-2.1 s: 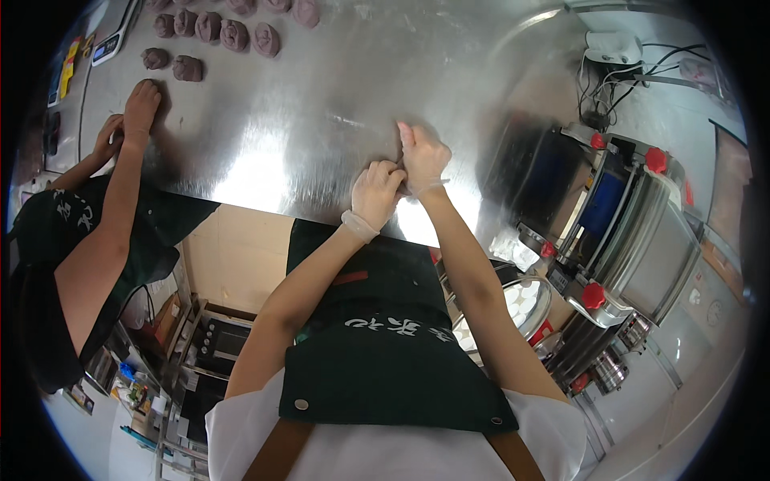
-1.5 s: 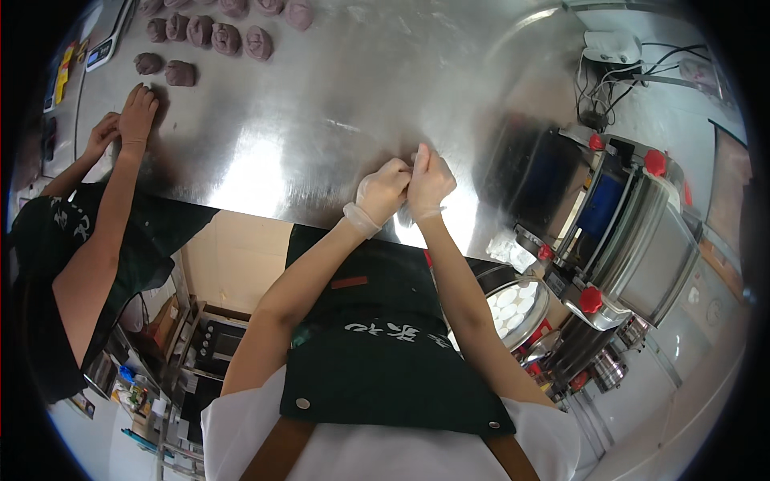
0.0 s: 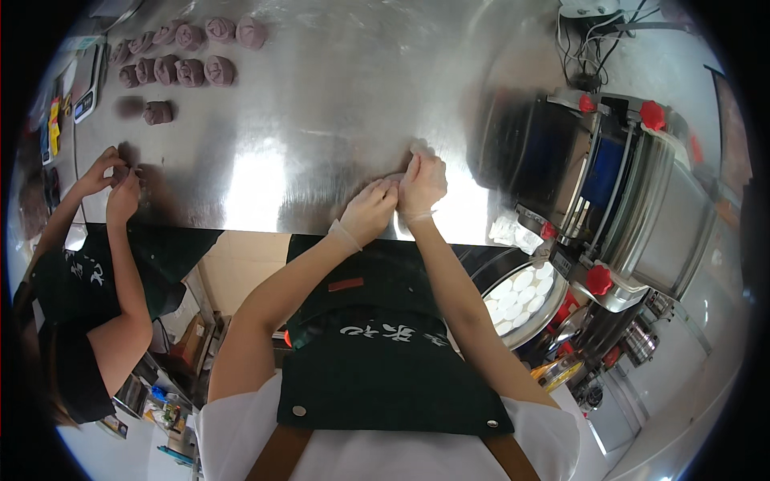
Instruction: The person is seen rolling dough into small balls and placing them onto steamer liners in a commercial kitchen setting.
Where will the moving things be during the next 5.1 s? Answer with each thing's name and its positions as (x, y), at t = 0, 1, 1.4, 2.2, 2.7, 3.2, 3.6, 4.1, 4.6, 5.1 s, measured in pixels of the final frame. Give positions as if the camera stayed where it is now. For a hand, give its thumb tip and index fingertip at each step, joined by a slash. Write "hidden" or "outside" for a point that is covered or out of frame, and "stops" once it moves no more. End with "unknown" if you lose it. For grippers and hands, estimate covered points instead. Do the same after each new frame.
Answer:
left hand: (392, 204)/(399, 189) (379, 202)/(391, 183) (393, 213)/(395, 194) (393, 189)/(387, 176) (399, 189)/(399, 175) (403, 190)/(405, 168) (405, 195)/(411, 171) (400, 194)/(410, 165) (390, 187)/(405, 160) (391, 193)/(402, 160)
right hand: (414, 155)/(418, 150) (403, 165)/(410, 154) (421, 178)/(420, 171) (378, 143)/(390, 154) (407, 137)/(411, 152) (425, 145)/(426, 160) (434, 156)/(432, 165) (432, 151)/(426, 164) (420, 141)/(417, 156) (422, 156)/(420, 166)

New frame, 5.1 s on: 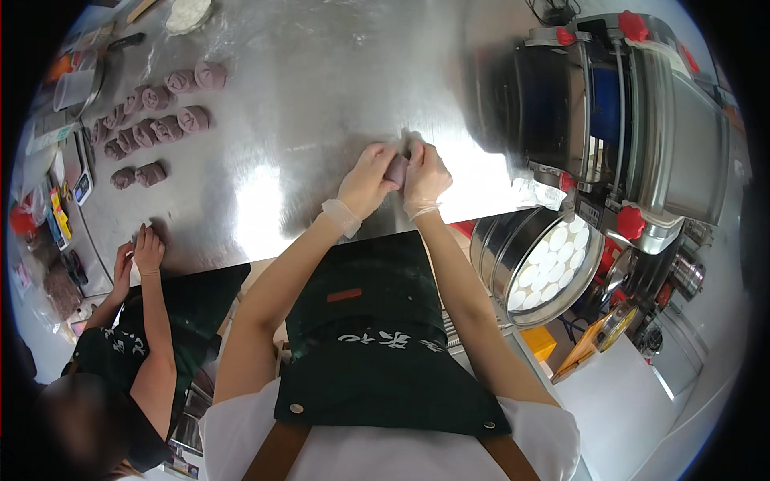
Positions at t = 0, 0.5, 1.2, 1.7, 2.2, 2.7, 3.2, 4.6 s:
purple dough ball: (396, 171) (402, 191) (398, 207) (438, 239) (466, 260) (484, 260) (491, 255) (494, 250)
left hand: (397, 186)/(398, 150) (395, 207)/(405, 179) (415, 205)/(410, 191) (452, 226)/(447, 210) (491, 291)/(474, 213) (497, 262)/(495, 223) (510, 256)/(504, 221) (505, 269)/(510, 203)
right hand: (417, 140)/(419, 151) (419, 167)/(418, 177) (429, 210)/(424, 193) (487, 228)/(432, 203) (515, 248)/(460, 222) (527, 258)/(480, 213) (529, 240)/(493, 207) (524, 232)/(478, 207)

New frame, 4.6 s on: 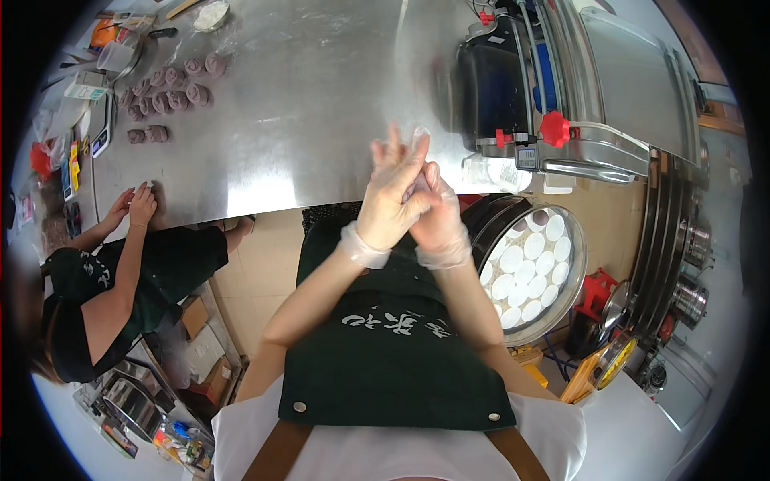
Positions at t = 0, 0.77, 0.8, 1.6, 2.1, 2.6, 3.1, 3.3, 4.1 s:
purple dough ball: (417, 189) (421, 197) (422, 197) (359, 192) (333, 178) (334, 158) (336, 159) (334, 159) (329, 158)
left hand: (437, 218)/(423, 135) (436, 190)/(424, 135) (435, 186)/(420, 134) (366, 190)/(364, 148) (316, 171)/(311, 143) (294, 165)/(322, 136) (310, 173)/(330, 141) (322, 151)/(335, 124) (311, 160)/(327, 135)
right hand: (442, 162)/(399, 149) (448, 162)/(404, 141) (448, 160)/(403, 140) (373, 163)/(349, 152) (346, 156)/(357, 143) (355, 142)/(371, 139) (355, 161)/(369, 140) (363, 151)/(372, 130) (339, 158)/(358, 123)

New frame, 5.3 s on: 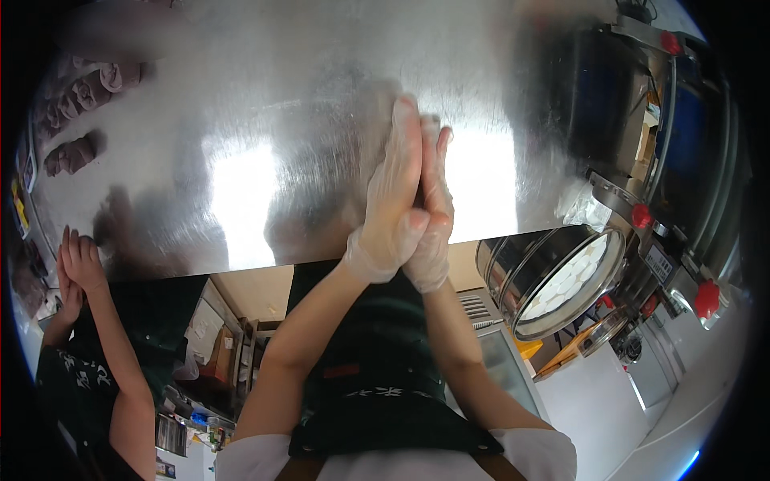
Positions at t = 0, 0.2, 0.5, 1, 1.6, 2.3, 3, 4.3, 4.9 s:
purple dough ball: (409, 208) (408, 209) (409, 212) hidden hidden (404, 203) (537, 270) hidden hidden
left hand: (419, 227)/(400, 116) (408, 245)/(380, 126) (410, 249)/(376, 138) (409, 238)/(386, 124) (405, 236)/(370, 108) (357, 193)/(335, 138) (314, 157)/(315, 123) (328, 158)/(336, 132) (203, 84)/(146, 65)

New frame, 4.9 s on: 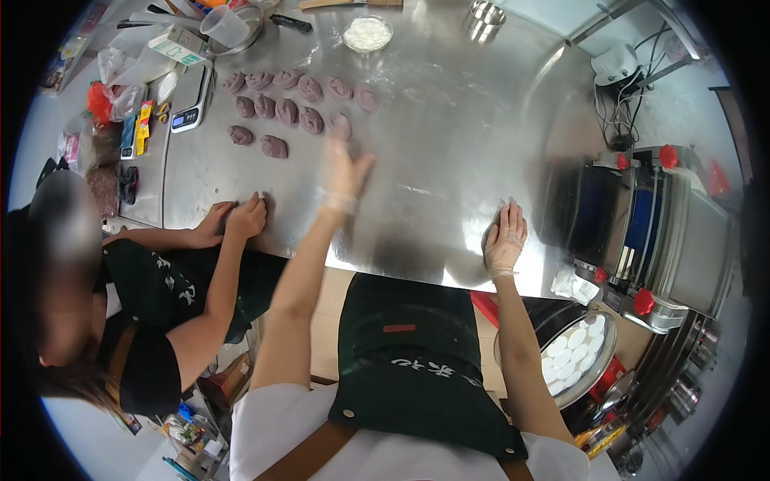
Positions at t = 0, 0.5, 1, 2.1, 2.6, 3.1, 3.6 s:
purple dough piece: (339, 125) (415, 190) (456, 236) hidden (475, 232) (468, 240) (453, 239)
left hand: (373, 160)/(350, 131) (420, 200)/(421, 182) (442, 256)/(427, 216) (463, 250)/(465, 243) (462, 240)/(470, 229) (457, 254)/(465, 234) (458, 251)/(453, 232)
right hand: (494, 226)/(506, 205) (496, 230)/(505, 209) (465, 210)/(474, 199) (463, 204)/(467, 204) (488, 214)/(482, 218) (477, 217)/(480, 212) (453, 206)/(461, 199)

